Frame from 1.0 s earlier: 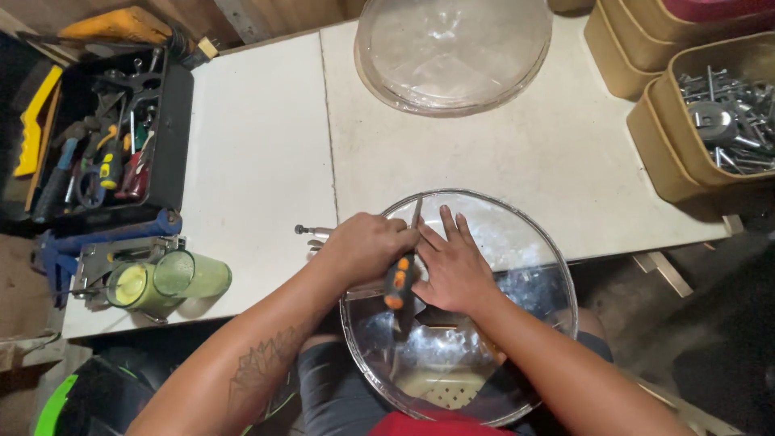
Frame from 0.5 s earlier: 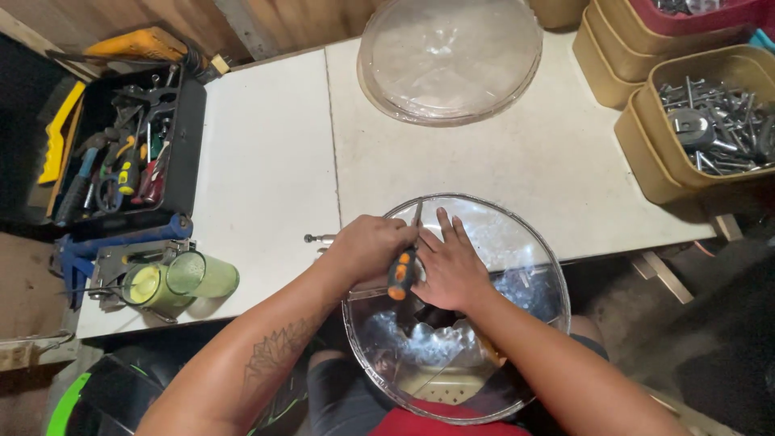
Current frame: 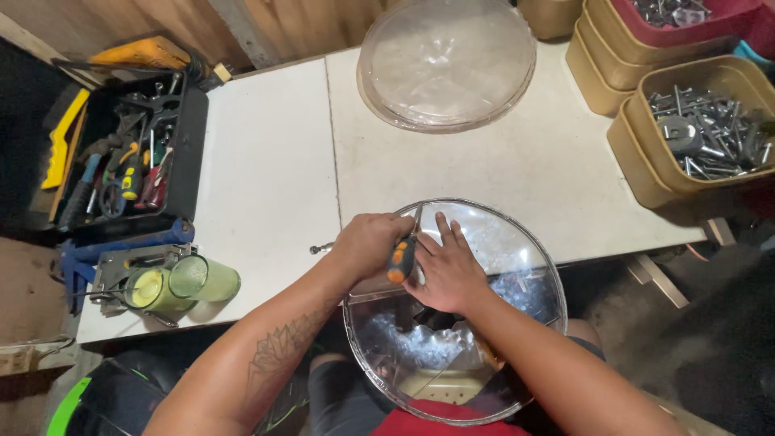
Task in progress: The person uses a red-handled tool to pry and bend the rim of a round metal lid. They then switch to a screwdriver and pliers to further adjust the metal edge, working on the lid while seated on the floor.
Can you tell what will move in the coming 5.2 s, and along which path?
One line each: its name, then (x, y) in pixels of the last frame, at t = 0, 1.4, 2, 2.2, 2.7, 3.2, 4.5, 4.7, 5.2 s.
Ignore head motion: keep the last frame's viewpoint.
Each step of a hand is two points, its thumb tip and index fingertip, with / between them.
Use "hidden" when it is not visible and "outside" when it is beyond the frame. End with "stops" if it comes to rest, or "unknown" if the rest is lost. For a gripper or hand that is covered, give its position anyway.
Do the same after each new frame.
orange and black handled screwdriver: (404, 249) (406, 260) (410, 252) (407, 254) (408, 249) (409, 257) (413, 251) (411, 261) (420, 252)
metal locking pliers: (327, 248) (327, 239) (329, 242) (329, 237) (329, 243) (330, 232) (333, 232) (334, 230) (338, 249)
left hand: (406, 243)/(411, 237) (404, 242)/(406, 245) (406, 250)/(406, 243) (403, 250)/(406, 241) (405, 253)/(408, 238) (404, 265)/(409, 245) (408, 259)/(415, 239) (403, 266)/(415, 246) (412, 239)/(413, 237)

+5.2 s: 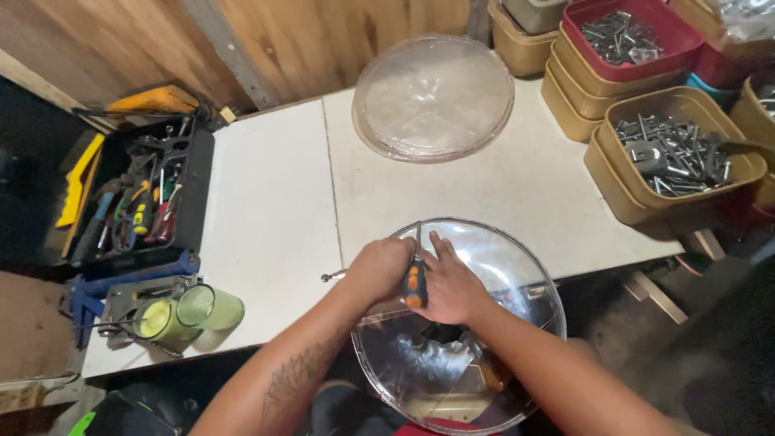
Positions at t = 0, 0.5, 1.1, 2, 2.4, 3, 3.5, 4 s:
orange and black handled screwdriver: (415, 274) (403, 281) (399, 274) (405, 273) (405, 260) (402, 269) (402, 258) (410, 275)
metal locking pliers: (338, 274) (335, 267) (330, 258) (332, 252) (334, 265) (332, 251) (331, 259) (335, 253)
left hand: (407, 261)/(408, 260) (404, 263)/(403, 267) (399, 257)/(398, 263) (403, 263)/(408, 258) (405, 281)/(405, 247) (401, 264)/(404, 255) (403, 268)/(407, 249) (407, 274)/(411, 259)

